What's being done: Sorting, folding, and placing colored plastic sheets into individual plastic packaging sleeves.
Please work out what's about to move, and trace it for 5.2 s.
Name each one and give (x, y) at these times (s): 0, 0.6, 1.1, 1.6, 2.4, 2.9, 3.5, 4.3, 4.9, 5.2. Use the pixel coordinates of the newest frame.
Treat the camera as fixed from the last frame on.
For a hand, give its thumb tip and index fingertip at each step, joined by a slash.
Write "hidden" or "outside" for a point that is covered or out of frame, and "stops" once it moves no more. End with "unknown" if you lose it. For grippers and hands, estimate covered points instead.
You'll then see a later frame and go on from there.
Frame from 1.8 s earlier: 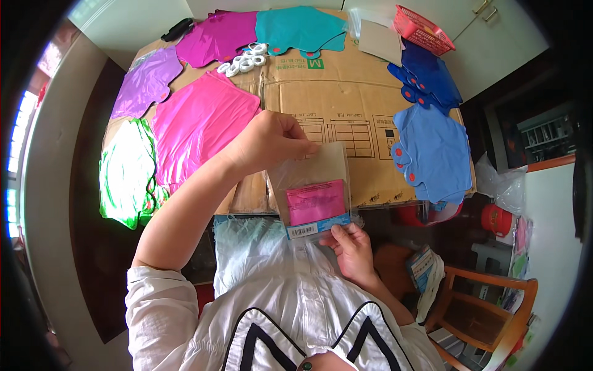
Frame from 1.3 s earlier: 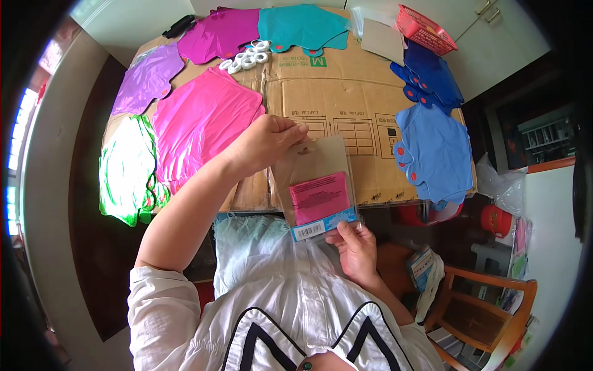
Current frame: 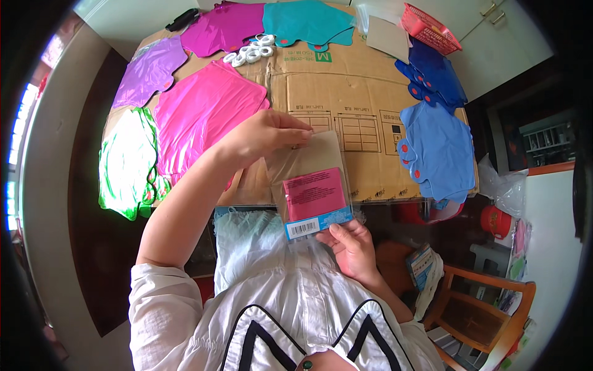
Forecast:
clear sleeve with card and folded pink sheets: (309, 185) (312, 184) (312, 185) (312, 186) (315, 160) (314, 160) (314, 153) (306, 151) stops
left hand: (303, 136)/(307, 132) (303, 131)/(306, 131) (304, 130)/(306, 131) (307, 134)/(305, 142) (336, 199)/(334, 149) (346, 184)/(347, 135) (324, 200)/(327, 171) (307, 192)/(321, 175) (319, 199)/(323, 169) (319, 201)/(323, 169)
right hand: (335, 226)/(331, 219) (339, 223)/(336, 217) (339, 224)/(331, 219) (338, 225)/(331, 223) (332, 211)/(323, 216) (328, 208)/(319, 214) (393, 155)/(402, 167) (420, 29)/(414, 24) (409, 18)/(405, 17) (411, 12)/(412, 15)

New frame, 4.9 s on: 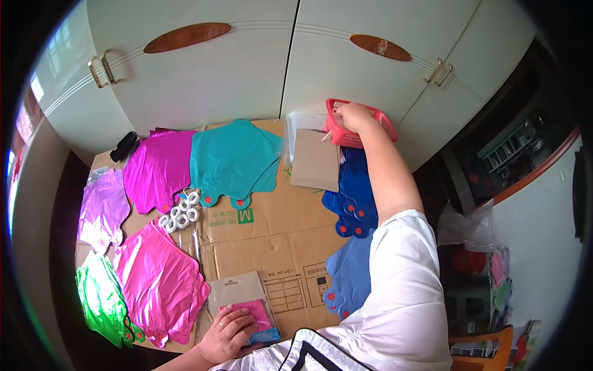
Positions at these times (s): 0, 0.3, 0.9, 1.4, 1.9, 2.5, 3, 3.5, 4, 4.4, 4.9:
bunch of clear straws: hidden (328, 135) (352, 114) (277, 176) (285, 196) (299, 203) stops
single clear straw: hidden hidden hidden hidden hidden hidden hidden (281, 346) (282, 342) (269, 311) (270, 304)
right hand: (343, 117)/(339, 115) (344, 110)/(346, 112) (365, 102)/(366, 103) (305, 178)/(311, 177) (287, 203)/(290, 198) (328, 353)/(315, 350) (274, 217)/(274, 211) (302, 353)/(302, 352) (283, 356)/(284, 349) (275, 331)/(283, 323) (285, 328)/(293, 310)

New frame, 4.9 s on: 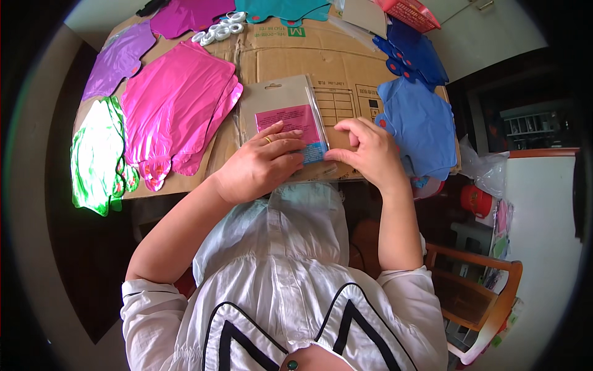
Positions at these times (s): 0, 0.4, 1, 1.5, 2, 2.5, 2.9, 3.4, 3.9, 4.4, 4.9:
clear sleeve with card and folded pink sheets: (284, 122) (292, 127) (293, 129) (293, 129) (292, 129) (290, 137) (292, 138) (293, 137) (343, 162) (421, 186) hidden
thin adhesive backing strip: hidden hidden (319, 180) (320, 181) (331, 242) hidden hidden hidden hidden hidden hidden
left hand: (296, 168)/(303, 155) (293, 175)/(313, 160) (287, 174)/(310, 161) (285, 174)/(311, 162) (284, 173)/(308, 163) (269, 202)/(275, 184) (268, 178)/(274, 161) (285, 189)/(312, 156) (289, 207)/(317, 188) (230, 206)/(246, 191) (245, 235)/(245, 206)
right hand: (329, 156)/(342, 129) (336, 178)/(340, 169) (341, 180)/(347, 175) (342, 182)/(346, 176) (363, 238)/(369, 236) (359, 206)/(351, 178) (325, 174)/(335, 165) (323, 178)/(345, 181) (350, 205)/(341, 213) (412, 193)/(412, 197) (337, 197)/(320, 207)

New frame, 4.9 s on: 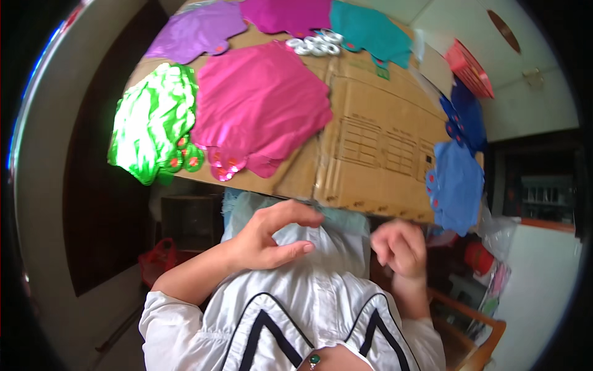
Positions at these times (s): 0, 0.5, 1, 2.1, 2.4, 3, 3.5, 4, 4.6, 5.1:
pink foil sheet: (259, 99) (259, 99) (255, 91) (252, 85) (254, 85) (398, 74) (368, 124) (328, 107) stops
left hand: (307, 245)/(318, 222) (236, 228)/(236, 219) (241, 223)/(242, 215) (228, 131)/(222, 121) (243, 164)/(249, 147) (241, 153)/(246, 132) (185, 149)/(184, 130) (183, 174)/(182, 156) (179, 178)/(179, 166) (175, 158)/(172, 155)
right hand: (391, 233)/(375, 238) (338, 192)/(325, 182) (237, 147)/(249, 135) (248, 144)/(248, 134) (246, 117)/(248, 117) (395, 158)/(391, 146) (368, 197)/(373, 169) (244, 126)/(239, 115) (193, 138)/(192, 136) (181, 149)/(182, 148)

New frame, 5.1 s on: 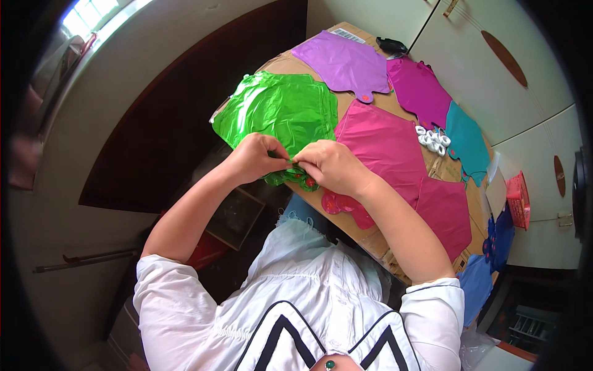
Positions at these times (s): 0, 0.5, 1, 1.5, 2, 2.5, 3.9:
green foil sheet: (276, 113) (275, 108) (432, 38) (440, 205) (455, 110) outside (437, 70)
lavender foil sheet: (343, 63) (343, 63) (343, 63) (343, 63) (343, 63) (344, 61) (461, 82)
left hand: (286, 168)/(283, 161) (290, 179)/(298, 164) (293, 170)/(290, 147) (282, 155)/(281, 140) (352, 100)/(363, 91) (356, 97)/(357, 94) (410, 119)/(418, 115)
right hand: (301, 166)/(300, 164) (298, 140)/(300, 138) (489, 51)/(493, 50) (441, 253)/(445, 246) (503, 77)/(499, 78) (387, 21)/(380, 16) (434, 98)/(433, 92)

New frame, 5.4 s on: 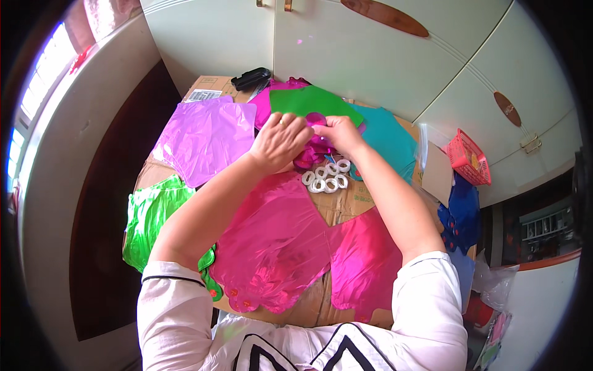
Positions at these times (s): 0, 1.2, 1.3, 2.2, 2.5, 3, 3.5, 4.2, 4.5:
green foil sheet: (315, 103) (386, 130) (385, 129) (388, 133) (389, 132) (434, 148) (466, 162) hidden hidden
lavender foil sheet: hidden (419, 167) (419, 166) (419, 164) (420, 164) (471, 192) (506, 217) (498, 244) (509, 244)
magenta foil sheet: (316, 128) (361, 141) (362, 139) (375, 152) (377, 151) (357, 91) (430, 123) (512, 182) (507, 165)
teal foil sheet: (387, 141) (362, 157) (363, 155) (367, 163) (364, 160) (383, 122) (510, 163) (489, 200) (503, 199)
left hand: (302, 141)/(305, 133) (342, 176)/(348, 169) (339, 173)/(345, 167) (360, 166)/(356, 158) (368, 153)/(365, 148) (358, 166)/(364, 153) (355, 160)/(353, 146) (421, 193)/(424, 197) (435, 209)/(441, 205)
right hand: (312, 127)/(313, 129) (378, 148)/(378, 145) (378, 147)/(379, 147) (373, 158)/(373, 150) (371, 160)/(371, 153) (402, 129)/(402, 129) (541, 170)/(541, 171) (513, 214)/(509, 218) (531, 212)/(530, 214)

